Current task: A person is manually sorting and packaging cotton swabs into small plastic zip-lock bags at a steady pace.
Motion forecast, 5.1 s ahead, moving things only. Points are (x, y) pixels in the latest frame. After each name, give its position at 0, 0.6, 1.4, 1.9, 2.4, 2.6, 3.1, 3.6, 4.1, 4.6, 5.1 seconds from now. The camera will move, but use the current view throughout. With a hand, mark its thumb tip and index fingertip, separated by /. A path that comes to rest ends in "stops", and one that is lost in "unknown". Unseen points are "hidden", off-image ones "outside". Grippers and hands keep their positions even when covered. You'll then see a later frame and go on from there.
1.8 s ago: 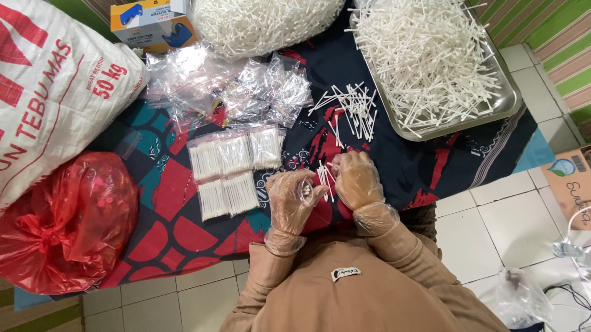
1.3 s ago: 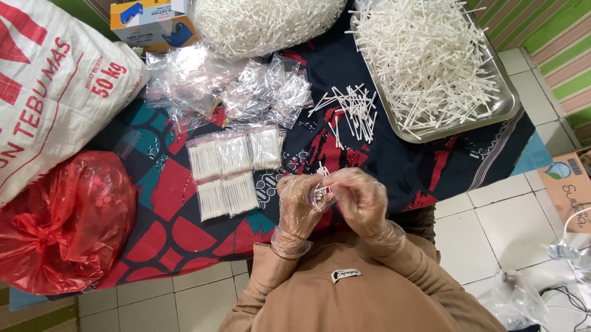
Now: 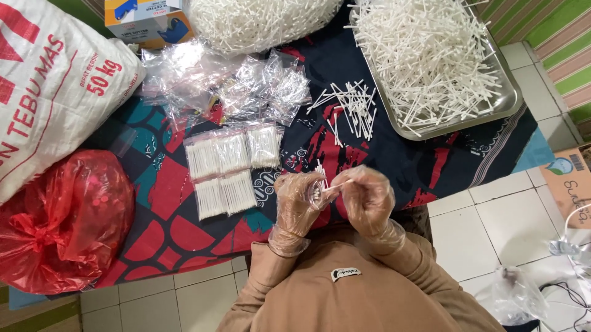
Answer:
small clear zip-lock bag of cotton swabs: (315, 194) (301, 192) (308, 193) (314, 197) (298, 193) (298, 193) (306, 196) (317, 200) (306, 193) (308, 196) (316, 197)
white cotton swab: hidden (326, 178) (348, 166) hidden hidden hidden hidden hidden hidden hidden hidden
white cotton swab: hidden hidden hidden hidden (321, 172) (320, 173) (348, 158) (324, 191) hidden hidden hidden
white cotton swab: hidden hidden hidden hidden hidden hidden (335, 184) (332, 182) (330, 180) (338, 172) (347, 185)
left hand: (339, 193)/(327, 178) (331, 189)/(312, 180) (334, 191)/(319, 182) (335, 191)/(323, 180) (325, 187)/(309, 178) (327, 190)/(310, 178) (332, 195)/(315, 179) (332, 188)/(320, 170) (334, 194)/(317, 177) (335, 192)/(319, 179) (344, 198)/(328, 182)
right hand: (344, 184)/(351, 179) (328, 180)/(331, 176) (346, 168)/(345, 154) (319, 192)/(314, 188) (319, 181)/(327, 172) (318, 178)/(329, 177) (344, 161)/(345, 144) (324, 189)/(324, 188) (332, 181)/(336, 172) (337, 177)/(339, 176) (347, 179)/(358, 172)

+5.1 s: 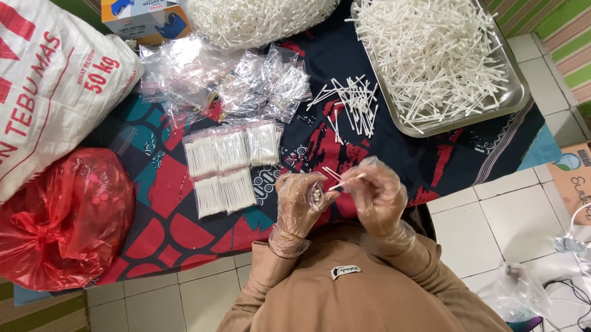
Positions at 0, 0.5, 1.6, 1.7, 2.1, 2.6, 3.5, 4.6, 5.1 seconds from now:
white cotton swab: (331, 174) (337, 175) (332, 188) (323, 192) hidden hidden hidden hidden hidden
white cotton swab: (334, 173) (334, 173) (334, 173) (334, 173) (337, 175) (337, 166) (320, 191) hidden hidden
left hand: (343, 196)/(327, 179) (336, 192)/(321, 177) (340, 194)/(330, 179) (333, 186)/(325, 171) (333, 188)/(317, 176) (332, 190)/(317, 178) (335, 191)/(323, 179) (331, 199)/(324, 203) (338, 205)/(320, 181)
right hand: (346, 177)/(357, 169) (331, 167)/(329, 164) (339, 186)/(348, 184) (321, 193)/(329, 190) (329, 169)/(329, 167) (334, 169)/(335, 154) (320, 185)/(318, 172) (316, 205)/(321, 203) (326, 192)/(327, 188)

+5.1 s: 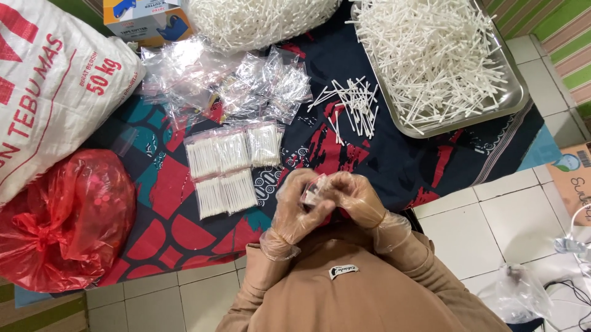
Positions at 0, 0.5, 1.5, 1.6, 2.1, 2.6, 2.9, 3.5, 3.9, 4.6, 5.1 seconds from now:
small clear zip-lock bag of cotton swabs: (314, 192) (288, 190) (296, 188) (297, 188) (302, 189) (305, 191) (305, 191) (318, 195) (314, 194) (304, 191) (308, 191)
white cotton swab: (337, 127) (337, 127) (341, 165) (342, 166) (343, 180) (332, 188) (331, 189) (330, 190) hidden hidden hidden
white cotton swab: (335, 131) (334, 132) (339, 161) (339, 162) (338, 161) (338, 161) (338, 161) (338, 161) (338, 161) (340, 161) (353, 160)
left hand: (337, 203)/(320, 180) (314, 182)/(302, 179) (316, 181)/(307, 172) (317, 182)/(308, 172) (323, 183)/(315, 173) (329, 188)/(318, 174) (328, 189)/(318, 176) (337, 195)/(328, 178) (335, 201)/(323, 170) (325, 187)/(317, 175) (330, 188)/(319, 175)
right hand: (325, 191)/(327, 187) (332, 154)/(338, 140) (360, 171)/(354, 169) (361, 171)/(355, 168) (358, 177)/(354, 175) (338, 191)/(338, 188) (344, 189)/(326, 174) (344, 189)/(347, 187) (319, 198)/(319, 195) (352, 172)/(357, 171) (364, 172)/(365, 172)

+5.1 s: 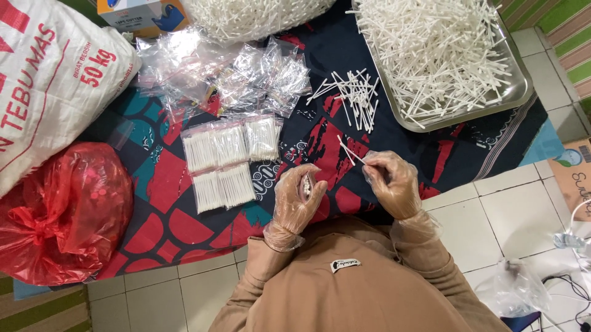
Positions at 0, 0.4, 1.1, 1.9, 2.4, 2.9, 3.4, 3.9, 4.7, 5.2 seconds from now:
small clear zip-lock bag of cotton swabs: (307, 185) (320, 193) (310, 190) (309, 190) (314, 192) (317, 193) (316, 195) (319, 196) (326, 179) (328, 179)
white cotton swab: (353, 154) (325, 200) hidden hidden hidden hidden hidden hidden hidden hidden
white cotton swab: (345, 150) (345, 150) (342, 150) (316, 179) (335, 181) (316, 199) hidden hidden hidden hidden
left hand: (328, 183)/(318, 170) (339, 187)/(332, 176) (332, 185)/(323, 174) (323, 175)/(315, 166) (339, 188)/(325, 183) (324, 189)/(326, 168) (328, 189)/(328, 174) (319, 198)/(328, 165) (328, 189)/(325, 188) (329, 191)/(328, 188)
right hand: (364, 166)/(365, 166) (344, 199)/(334, 198) (343, 168)/(351, 159) (327, 187)/(326, 185) (345, 171)/(346, 171) (324, 195)/(329, 182) (311, 199)/(312, 199) (319, 203)/(318, 196) (332, 189)/(338, 186) (331, 184)/(338, 185)

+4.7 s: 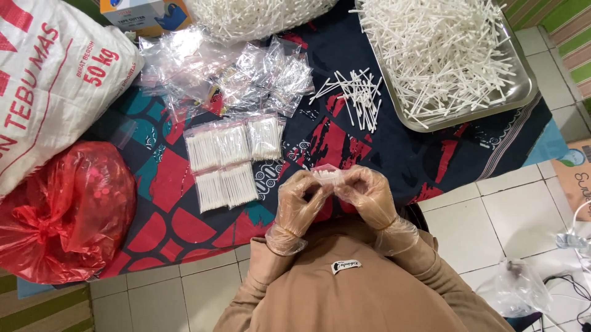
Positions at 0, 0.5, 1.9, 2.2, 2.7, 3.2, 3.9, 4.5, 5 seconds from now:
small clear zip-lock bag of cotton swabs: (328, 178) (330, 178) (328, 188) (331, 192) (331, 198) (329, 203) (325, 199) (328, 204) (327, 196)
left hand: (330, 188)/(327, 187) (331, 190)/(330, 187) (330, 197)/(327, 195) (334, 197)/(333, 189) (335, 199)/(334, 193) (340, 203)/(333, 202) (336, 197)/(331, 191) (338, 202)/(330, 196) (338, 198)/(332, 189)
right hand: (334, 188)/(340, 185) (334, 183)/(340, 184) (331, 196)/(335, 178) (334, 192)/(334, 185) (335, 194)/(332, 189) (331, 203)/(327, 191) (331, 194)/(328, 185) (329, 194)/(328, 194) (340, 194)/(339, 192)

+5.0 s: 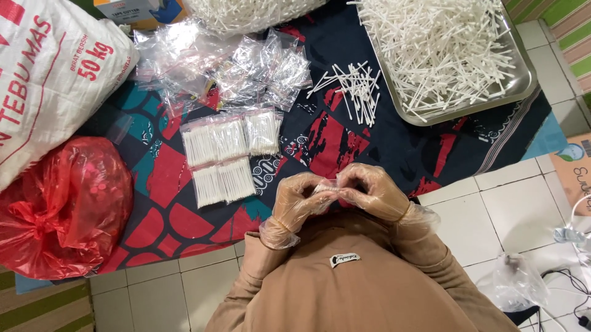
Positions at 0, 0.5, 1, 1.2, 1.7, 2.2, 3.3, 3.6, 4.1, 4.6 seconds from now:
small clear zip-lock bag of cotton swabs: (326, 193) (330, 187) (330, 188) (331, 188) (333, 185) (342, 180) (306, 182) (244, 183) (197, 187) (203, 183)
left hand: (336, 194)/(330, 186) (329, 181)/(331, 178) (321, 182)/(326, 178) (328, 181)/(327, 183) (341, 178)/(342, 185) (345, 176)/(347, 180) (295, 184)/(294, 184) (220, 190)/(222, 187) (183, 195)/(173, 192) (182, 184)/(179, 183)
right hand: (338, 190)/(337, 188) (339, 183)/(340, 181) (340, 182)/(346, 186) (338, 181)/(345, 183) (343, 174)/(350, 167) (345, 174)/(333, 178) (298, 183)/(302, 168) (232, 182)/(233, 159) (171, 190)/(167, 176) (199, 171)/(197, 162)

